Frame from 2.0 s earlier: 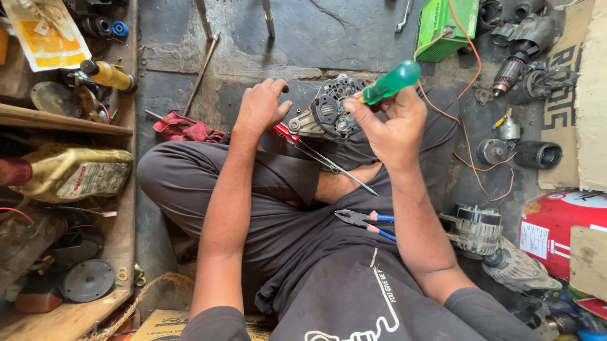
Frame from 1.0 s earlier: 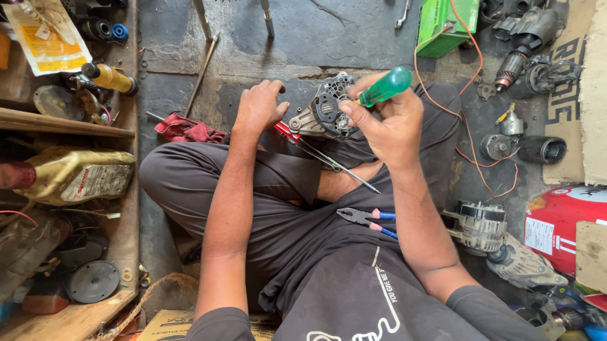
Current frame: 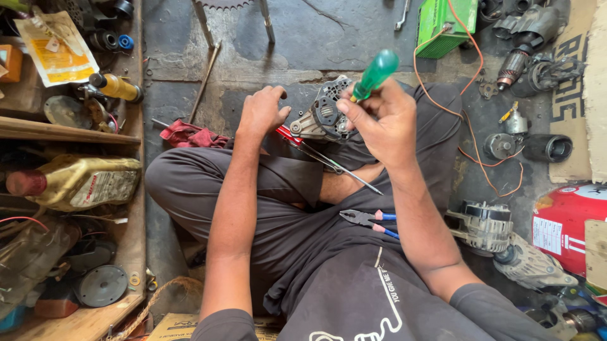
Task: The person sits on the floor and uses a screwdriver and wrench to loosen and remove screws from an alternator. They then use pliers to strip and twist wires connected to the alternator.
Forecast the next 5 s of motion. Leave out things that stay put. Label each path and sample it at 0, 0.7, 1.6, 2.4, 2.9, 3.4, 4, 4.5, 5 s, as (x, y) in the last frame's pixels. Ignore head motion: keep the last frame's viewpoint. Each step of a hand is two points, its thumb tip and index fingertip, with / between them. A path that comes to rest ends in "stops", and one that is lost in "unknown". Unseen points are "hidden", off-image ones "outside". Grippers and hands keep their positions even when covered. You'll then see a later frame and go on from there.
green-handled screwdriver with yellow shaft: (364, 89) (375, 92) (376, 95) (383, 100) (381, 104) (383, 104) (393, 108) (398, 109) (391, 110)
silver alternator with black rear assembly: (332, 110) (332, 110) (332, 110) (332, 110) (332, 110) (332, 110) (359, 109) stops
left hand: (290, 109)/(282, 97) (289, 110)/(282, 97) (290, 106)/(282, 94) (364, 116)/(355, 105) (363, 115)/(357, 108) (363, 115)/(359, 106) (368, 130)/(350, 95) stops
right hand: (344, 105)/(355, 91) (359, 106)/(354, 94) (357, 105)/(357, 86) (371, 113)/(371, 99) (429, 119)/(435, 72) (391, 97)/(420, 71) (393, 106)/(407, 86) (417, 105)/(428, 66) (397, 100)/(409, 65)

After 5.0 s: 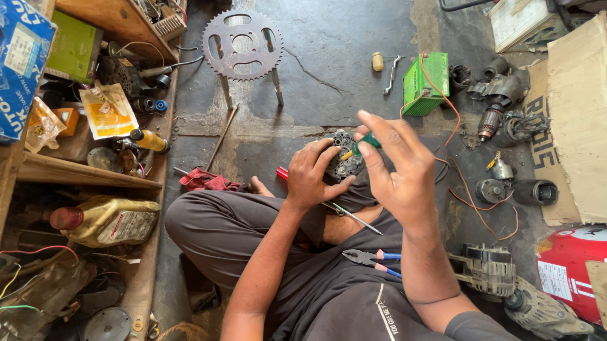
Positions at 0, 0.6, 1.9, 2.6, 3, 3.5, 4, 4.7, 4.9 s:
right hand: (362, 142)/(365, 116) (366, 136)/(371, 118) (344, 143)/(346, 122) (370, 135)/(363, 112) (379, 145)/(381, 161) (374, 118)/(363, 136) (389, 122)/(386, 138) (365, 127)/(358, 145) (371, 113)/(353, 130)

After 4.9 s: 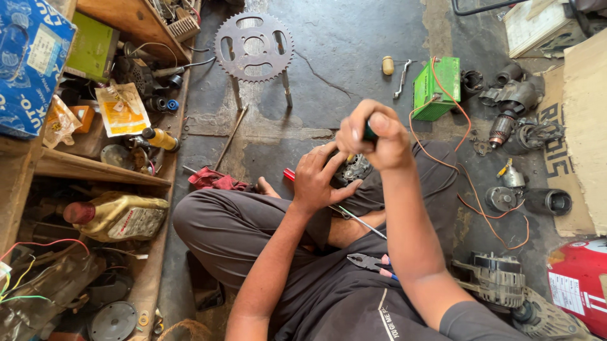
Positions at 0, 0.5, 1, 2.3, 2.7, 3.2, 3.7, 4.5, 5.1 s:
green-handled screwdriver with yellow shaft: (361, 142) (364, 149) (374, 143) (358, 147) (358, 143) (366, 145) (362, 155) stops
right hand: (380, 117)/(361, 134) (375, 123)/(366, 142) (407, 131)/(393, 140) (367, 123)/(354, 140) (376, 107)/(363, 110) (393, 111)/(383, 115) (367, 147)/(362, 163) (371, 126)/(360, 141) (379, 136)/(374, 156)

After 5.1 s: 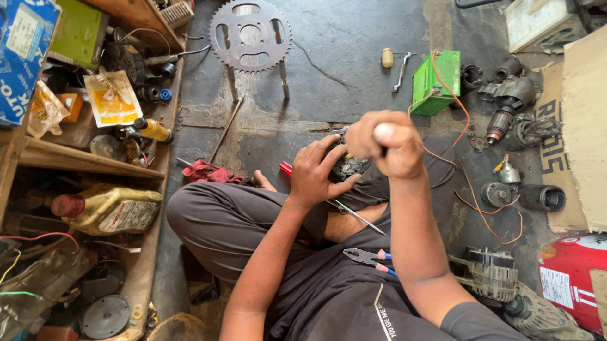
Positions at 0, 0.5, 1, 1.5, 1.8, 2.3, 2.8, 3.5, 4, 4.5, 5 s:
green-handled screwdriver with yellow shaft: (363, 148) (378, 134) (362, 144) (369, 141) (372, 144) (368, 150) (371, 136) (362, 147) (365, 141) (381, 156) (447, 165)
left hand: (357, 174)/(343, 145) (357, 175)/(345, 145) (358, 173)/(345, 144) (358, 174)/(346, 143) (361, 177)/(347, 145) (365, 173)/(348, 135) (366, 173)/(348, 137) (361, 174)/(348, 139) (367, 184)/(337, 132) (315, 150)/(304, 167) (306, 147)/(303, 160)
right hand: (386, 131)/(378, 152) (417, 104)/(394, 107) (379, 122)/(376, 143) (408, 105)/(388, 118) (394, 126)/(383, 142) (374, 142)/(376, 157) (400, 109)/(378, 114) (375, 125)/(365, 134) (378, 109)/(366, 117) (408, 140)/(402, 138) (481, 182)/(478, 177)

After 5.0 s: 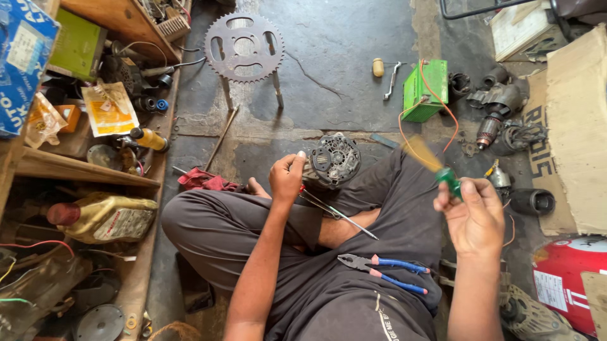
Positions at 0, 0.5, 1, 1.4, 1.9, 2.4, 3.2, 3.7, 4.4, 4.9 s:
green-handled screwdriver with yellow shaft: (434, 167) (372, 160) (378, 158) (383, 146) (361, 129) (391, 139) (385, 211) (390, 211) (385, 213) (388, 205)
silver alternator with black rear assembly: (332, 161) (332, 163) (336, 164) (334, 170) (329, 157) (338, 161) (342, 160) (343, 177) (345, 170) (347, 172)
left hand: (301, 153)/(298, 166) (289, 166)/(302, 172) (316, 141)/(323, 133) (310, 149)/(305, 125) (299, 145)/(296, 141) (312, 154)/(309, 146) (358, 186)/(358, 150) (358, 163)/(359, 154) stops
right hand: (467, 182)/(465, 178) (355, 172)/(360, 172) (351, 169)/(361, 170) (339, 181)/(367, 164) (339, 166)/(355, 140) (364, 179)/(386, 157) (395, 229)/(393, 212) (397, 227)/(396, 209) (394, 228)/(391, 216) (400, 224)/(394, 207)

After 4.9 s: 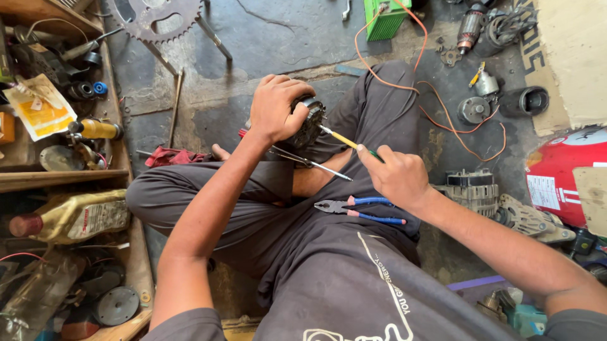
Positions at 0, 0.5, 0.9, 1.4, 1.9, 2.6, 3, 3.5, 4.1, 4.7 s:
green-handled screwdriver with yellow shaft: (353, 145) (350, 140) (351, 142) (346, 129) (346, 118) (345, 118) (345, 104) (347, 117) (344, 191) (344, 191)
silver alternator with black rear assembly: (299, 118) (295, 116) (296, 117) (286, 107) (284, 105) (283, 102) (284, 102) (284, 107) (277, 100) (276, 92)
left hand: (304, 108)/(308, 95) (303, 106)/(305, 92) (302, 105)/(304, 93) (286, 134)/(310, 80) (282, 132)/(300, 82) (281, 133)/(296, 80) (280, 133)/(297, 80) (283, 137)/(299, 80) (289, 127)/(269, 68) (293, 110)/(244, 75)
right hand: (369, 163)/(360, 146) (362, 154)/(361, 146) (366, 149)/(364, 152) (358, 146)/(365, 126) (355, 128)/(377, 133) (356, 126)/(383, 137) (351, 116)/(377, 117) (356, 124)/(377, 127) (363, 172)/(370, 153) (298, 95)/(295, 70)

